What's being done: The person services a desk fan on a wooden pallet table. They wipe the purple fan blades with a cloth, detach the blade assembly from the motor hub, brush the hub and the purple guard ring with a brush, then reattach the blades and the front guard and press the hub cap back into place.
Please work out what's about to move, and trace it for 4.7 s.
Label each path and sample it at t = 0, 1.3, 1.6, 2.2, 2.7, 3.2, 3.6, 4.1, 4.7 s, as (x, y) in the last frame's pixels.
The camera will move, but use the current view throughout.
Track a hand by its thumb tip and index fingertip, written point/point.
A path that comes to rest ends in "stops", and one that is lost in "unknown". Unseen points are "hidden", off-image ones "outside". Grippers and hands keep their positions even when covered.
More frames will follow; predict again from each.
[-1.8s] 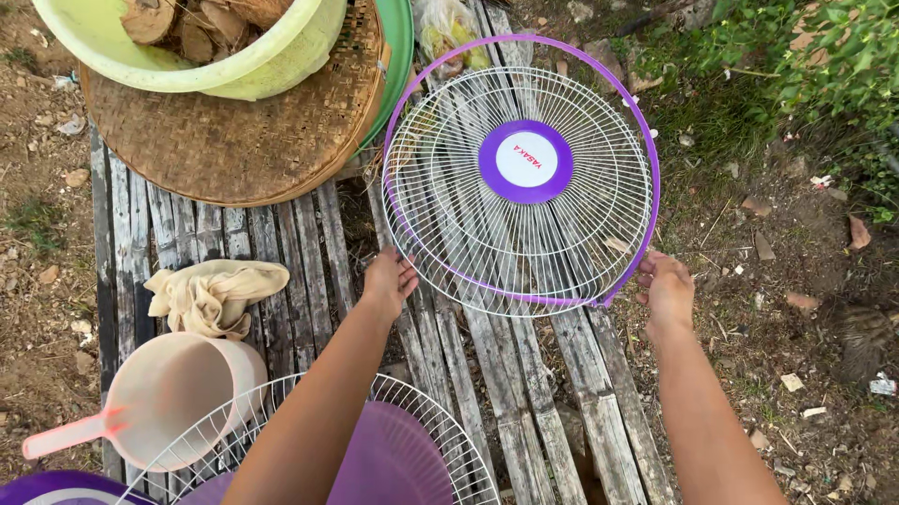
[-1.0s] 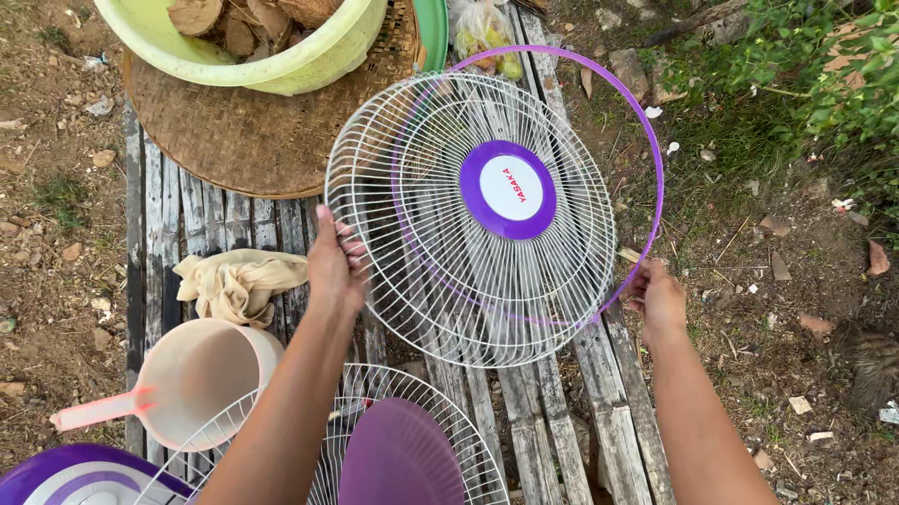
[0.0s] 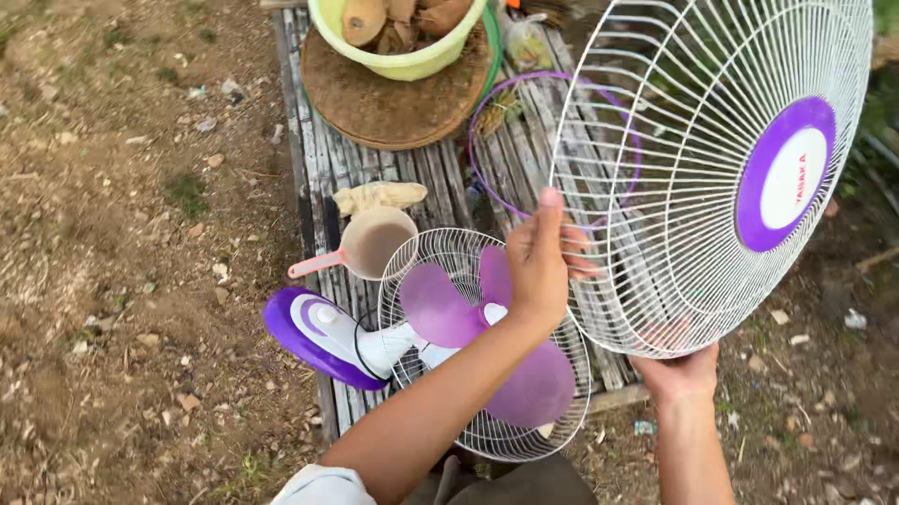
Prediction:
white wire front fan guard with purple badge: (723, 171) (441, 281) (571, 364) outside outside outside outside outside outside
left hand: (547, 190)/(576, 221) (290, 279)/(373, 283) (459, 350)/(519, 362) outside outside outside outside outside outside
right hand: (697, 307)/(661, 282) (417, 335)/(423, 321) (457, 388)/(460, 381) outside outside outside outside outside outside

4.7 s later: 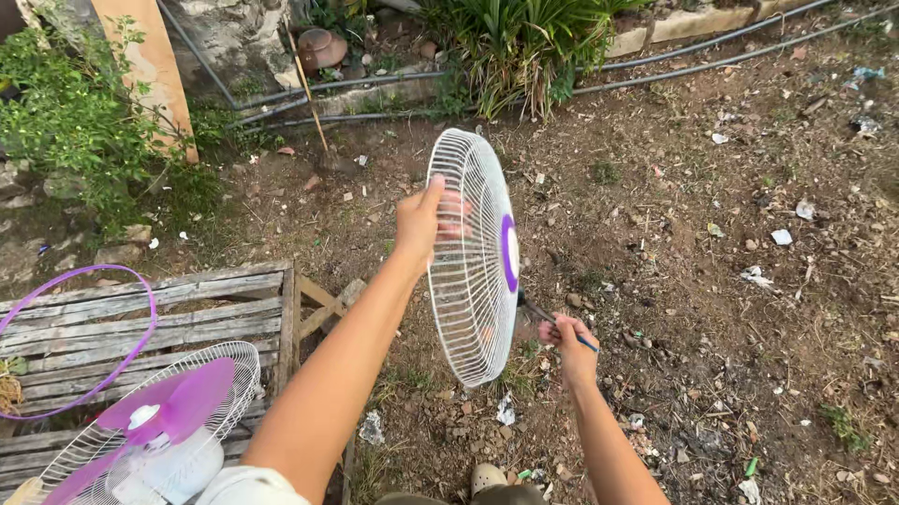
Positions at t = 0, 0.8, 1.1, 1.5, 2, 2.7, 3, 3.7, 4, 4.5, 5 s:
white wire front fan guard with purple badge: (475, 257) (474, 290) (440, 258) (319, 272) (174, 391) (126, 398) (159, 360) (152, 432) (183, 429) (179, 419) (150, 421)
small blue-handled brush: (556, 324) (570, 323) (557, 405) (452, 332) (344, 329) hidden hidden (256, 311) (271, 310) (296, 308) (321, 307)
left hand: (438, 179)/(458, 200) (429, 221)/(452, 239) (365, 238)/(404, 242) (169, 311)/(222, 290) (49, 470)/(53, 485) outside outside/(8, 493) outside outside (112, 492)/outside (141, 464)/(117, 439)
right hand: (564, 312)/(554, 310) (568, 324)/(564, 335) (552, 358)/(545, 364) (436, 285)/(423, 286) (275, 292)/(309, 300) (215, 302)/(231, 302) (186, 290)/(211, 290) (203, 358)/(215, 336) (271, 346)/(302, 333) (279, 341)/(304, 333) (291, 305)/(295, 306)

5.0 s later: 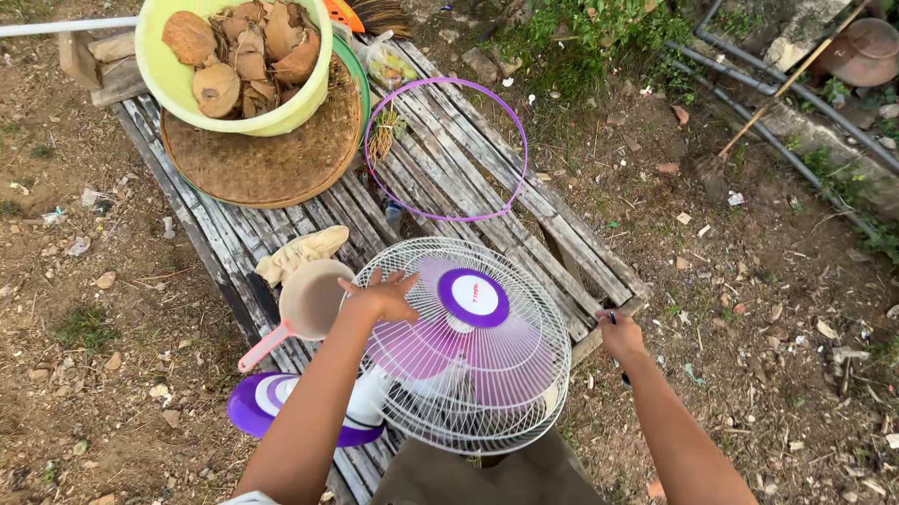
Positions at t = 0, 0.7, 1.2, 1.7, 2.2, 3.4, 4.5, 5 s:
white wire front fan guard with purple badge: (464, 331) (490, 302) (490, 302) (490, 302) (490, 302) hidden hidden hidden
purple plastic guard ring: (447, 149) (445, 151) (494, 130) (687, 199) outside outside outside outside
small blue-handled brush: (618, 345) (686, 381) (718, 352) (861, 346) outside outside outside outside
left hand: (413, 322)/(411, 273) (471, 249)/(494, 214) (535, 192)/(552, 174) (790, 130)/(791, 115) outside outside outside outside
right hand: (600, 314)/(596, 310) (702, 359)/(679, 364) (754, 341)/(714, 345) (879, 354)/(868, 329) outside outside outside outside

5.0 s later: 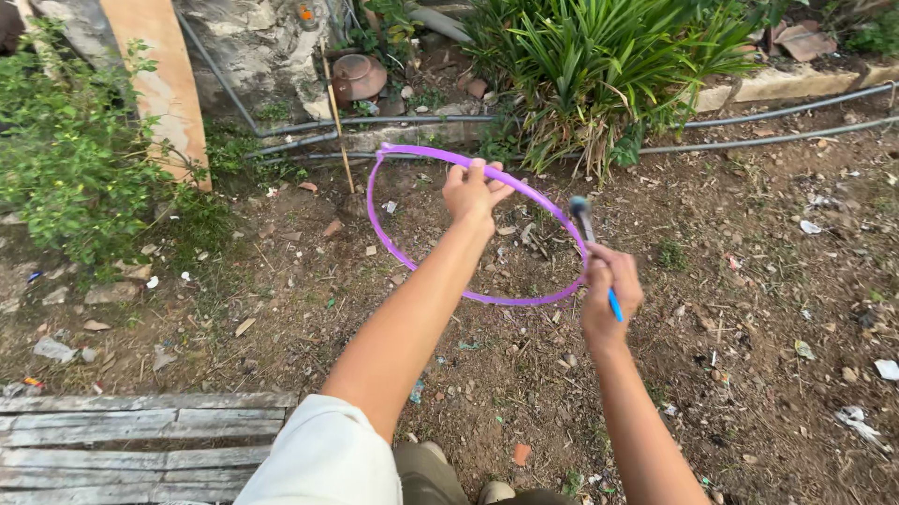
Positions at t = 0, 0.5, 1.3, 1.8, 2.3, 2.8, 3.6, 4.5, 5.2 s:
purple plastic guard ring: (478, 224) (475, 171) (545, 125) (544, 125) (508, 150) (523, 119) (526, 195) (479, 246) (470, 250)
small blue-handled brush: (597, 258) (574, 226) (673, 140) (624, 118) (627, 167) (627, 182) hidden (557, 221) (607, 253)
left hand: (479, 157)/(484, 162) (474, 113)/(479, 120) (480, 53)/(485, 54) (560, 82)/(558, 101) (521, 73)/(531, 75) (516, 66)/(528, 67) (492, 159)/(506, 186) (500, 207)/(502, 211) (486, 199)/(495, 192)
right hand: (602, 266)/(591, 250) (578, 230)/(571, 218) (640, 155)/(660, 135) (605, 134)/(612, 121) (626, 169)/(614, 160) (626, 177)/(614, 173) (605, 172)/(609, 175) (563, 226)/(557, 213) (611, 255)/(605, 242)

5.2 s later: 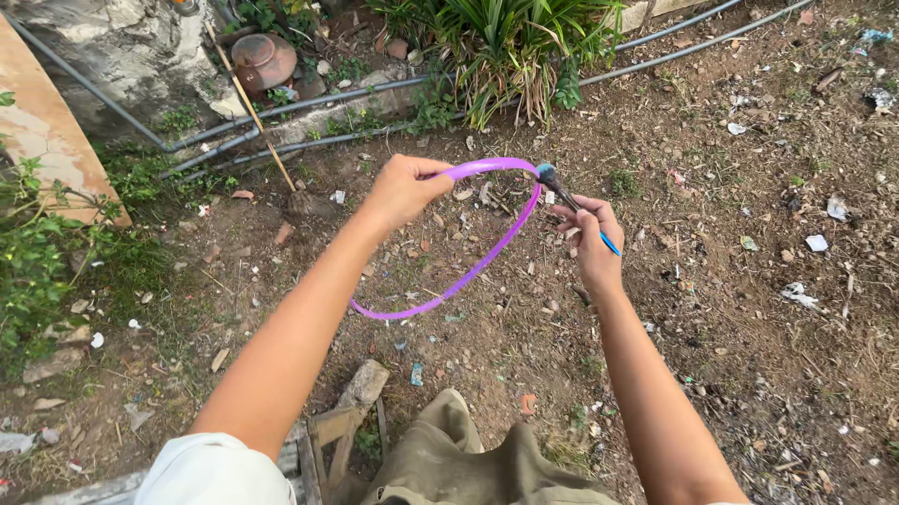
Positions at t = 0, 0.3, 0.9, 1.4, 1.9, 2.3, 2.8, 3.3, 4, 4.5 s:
purple plastic guard ring: (445, 240) (496, 246) (629, 279) (697, 256) (650, 287) (579, 302) (577, 302) (513, 325) (521, 332) (485, 321)
small blue-handled brush: (579, 210) (615, 253) (571, 339) (545, 347) (554, 344) (609, 338) (747, 308) (681, 291) (586, 286) (686, 394)
left hand: (449, 184)/(456, 174) (486, 183)/(492, 166) (574, 226)/(575, 201) (594, 215)/(600, 186) (555, 222)/(570, 185) (490, 233)/(497, 195) (504, 230)/(510, 192) (424, 279)/(409, 232) (561, 327)/(578, 313) (509, 280)/(535, 281)
right hand: (584, 212)/(574, 200) (620, 253)/(611, 246) (587, 340)/(563, 329) (562, 342)/(539, 337) (562, 343)/(550, 340) (617, 341)/(609, 333) (764, 296)/(727, 294) (674, 301)/(669, 295) (583, 289)/(571, 282) (683, 377)/(671, 367)

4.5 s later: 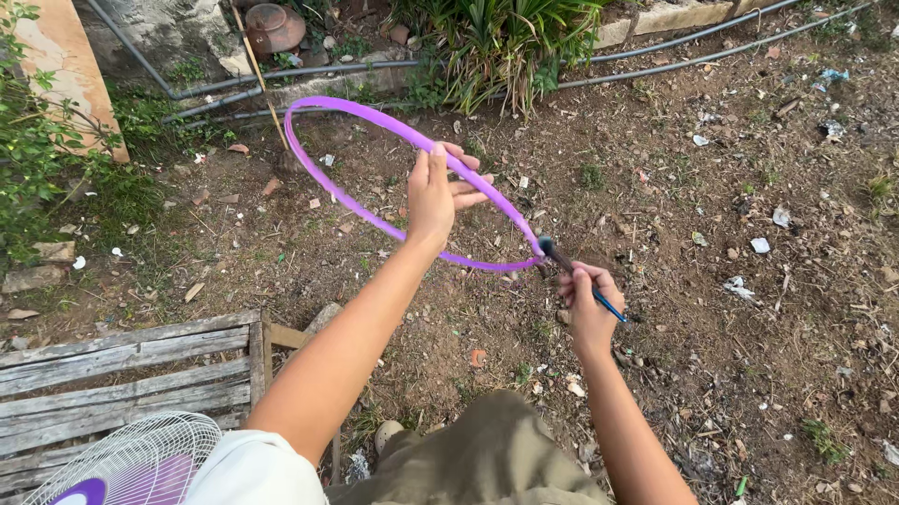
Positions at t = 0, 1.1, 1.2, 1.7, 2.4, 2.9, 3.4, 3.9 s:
purple plastic guard ring: (414, 184) (385, 162) (381, 172) (372, 167) (349, 201) (295, 210) (96, 283) outside
small blue-handled brush: (580, 279) (557, 278) (538, 279) (544, 279) (506, 303) (497, 299) (411, 323) (273, 374)
left hand: (435, 146)/(458, 157) (413, 135)/(435, 144) (412, 134)/(434, 145) (405, 137)/(427, 146) (377, 164)/(399, 170) (314, 172)/(340, 175) outside/(36, 225) outside
right hand: (578, 263)/(572, 258) (547, 276)/(546, 269) (538, 278)/(537, 270) (532, 279)/(531, 270) (506, 312)/(497, 300) (492, 305)/(482, 295) (416, 336)/(407, 319) (306, 389)/(271, 369)

